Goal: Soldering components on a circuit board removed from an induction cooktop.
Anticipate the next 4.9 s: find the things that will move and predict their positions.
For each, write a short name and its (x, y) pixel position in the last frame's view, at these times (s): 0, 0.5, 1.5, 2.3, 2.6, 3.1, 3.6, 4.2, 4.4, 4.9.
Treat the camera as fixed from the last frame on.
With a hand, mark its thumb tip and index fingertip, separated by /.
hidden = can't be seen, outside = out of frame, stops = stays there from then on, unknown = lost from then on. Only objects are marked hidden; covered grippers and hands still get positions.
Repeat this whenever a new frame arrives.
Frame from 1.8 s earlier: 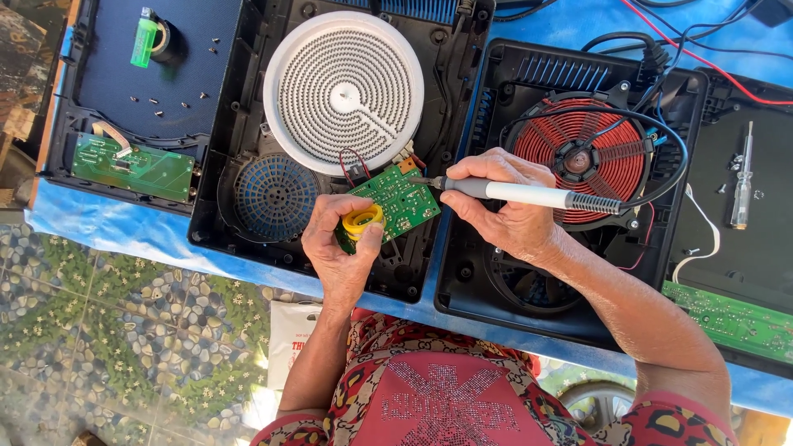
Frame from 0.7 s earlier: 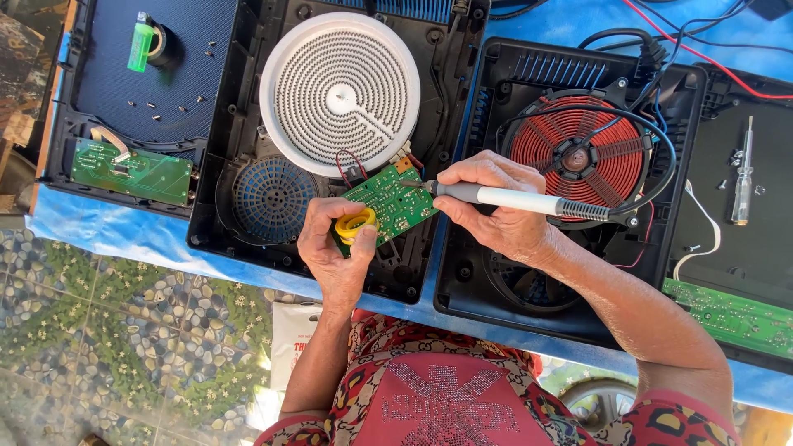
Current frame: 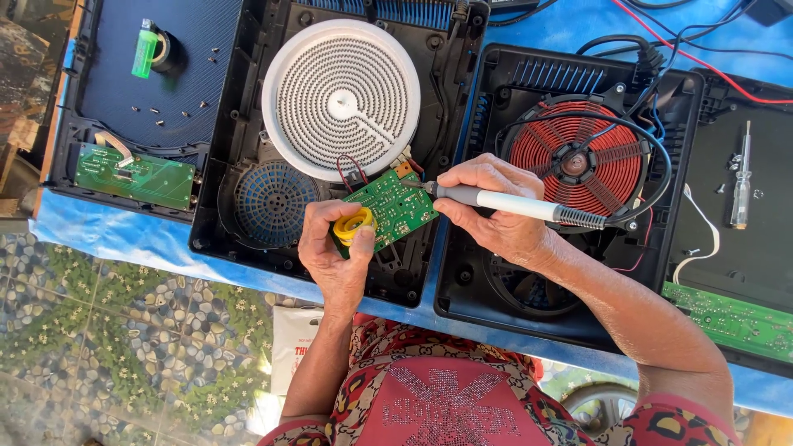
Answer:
white and grey soldering iron: (502, 201) (504, 203) (505, 192) (502, 202) (500, 198) (499, 198) (498, 197) (503, 193) (507, 193) (520, 187)
yellow solder wire spool: (354, 224) (352, 223) (355, 216) (354, 217) (352, 221) (343, 251) (339, 264) (354, 267) (358, 262) (360, 257)
left hand: (369, 222)/(355, 209) (370, 221)/(354, 207) (377, 222)/(347, 196) (370, 223)/(345, 201) (367, 227)/(344, 203) (359, 261)/(338, 234) (348, 276)/(337, 250) (367, 275)/(356, 248) (370, 271)/(359, 245) (375, 264)/(359, 239)

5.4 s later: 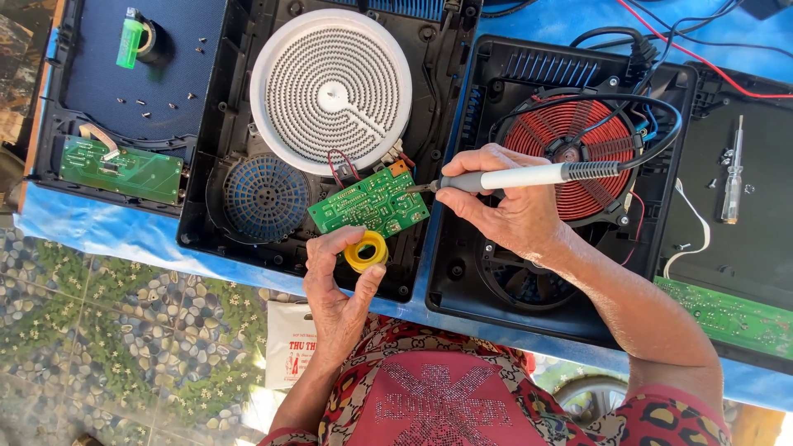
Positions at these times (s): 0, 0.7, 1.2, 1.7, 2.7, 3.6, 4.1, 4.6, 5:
white and grey soldering iron: (511, 178) (511, 184) (513, 179) (513, 179) (513, 180) (508, 192) (508, 191) (494, 207) (491, 203)
yellow solder wire spool: (365, 251) (376, 247) (377, 248) (375, 248) (371, 249) (367, 249) (364, 252) (351, 254) (327, 258)
left hand: (381, 261)/(360, 233) (397, 255)/(369, 229) (397, 254)/(372, 231) (397, 254)/(371, 232) (392, 256)/(366, 234) (387, 256)/(361, 237) (385, 258)/(359, 239) (368, 259)/(343, 241) (348, 264)/(321, 241)
right hand: (437, 189)/(446, 170) (438, 192)/(444, 172) (441, 188)/(448, 170) (441, 188)/(449, 168) (438, 188)/(447, 169) (436, 198)/(444, 181) (437, 198)/(444, 180) (422, 207)/(427, 191) (419, 207)/(425, 188)

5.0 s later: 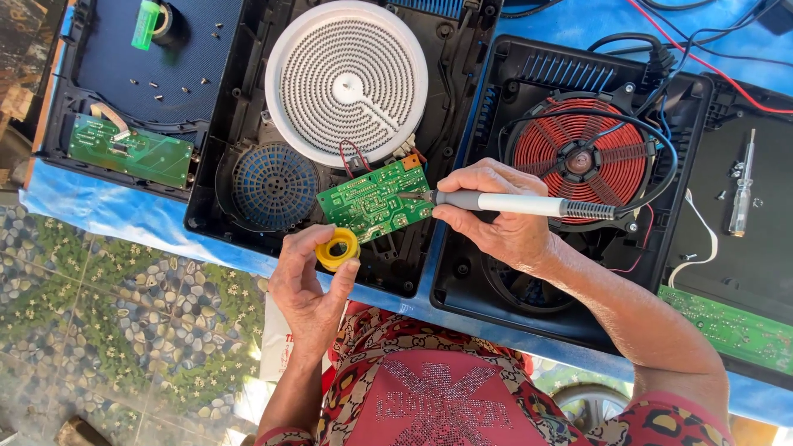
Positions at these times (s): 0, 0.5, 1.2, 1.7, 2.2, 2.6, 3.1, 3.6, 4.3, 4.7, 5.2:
white and grey soldering iron: (506, 202) (499, 205) (498, 206) (471, 200) (469, 226) (472, 230) (471, 239) (474, 238) (473, 229) stops
yellow solder wire spool: (337, 249) (341, 237) (335, 244) (331, 236) (322, 236) stops
left hand: (357, 256)/(331, 232) (357, 246)/(335, 221) (350, 252)/(333, 226) (346, 244)/(324, 219) (340, 244)/(315, 218) stops
right hand: (433, 202)/(440, 183) (428, 203)/(434, 187) (424, 202)/(431, 188) (404, 194)/(409, 181) (412, 210)/(413, 202) (417, 215)/(414, 205) (419, 221)/(416, 215) (424, 223)/(421, 217) (419, 218)/(416, 208) stops

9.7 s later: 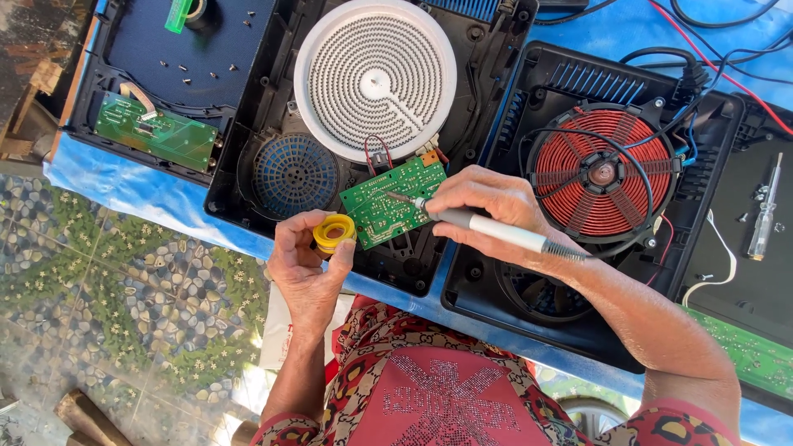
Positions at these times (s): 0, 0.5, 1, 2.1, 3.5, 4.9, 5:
white and grey soldering iron: (488, 227) (507, 193) (519, 188) (520, 188) (524, 192) (517, 207) (517, 211)
yellow solder wire spool: (333, 233) (348, 246) (360, 244) (356, 245) (348, 239) (354, 239) (355, 240)
left hand: (352, 238)/(323, 215) (365, 258)/(336, 231) (380, 254)/(352, 228) stops
right hand: (430, 223)/(427, 210) (443, 206)/(445, 182) (454, 204)/(459, 178) (454, 204)/(459, 178) (459, 204)/(459, 180) (460, 199)/(458, 186) (459, 201)/(457, 190)

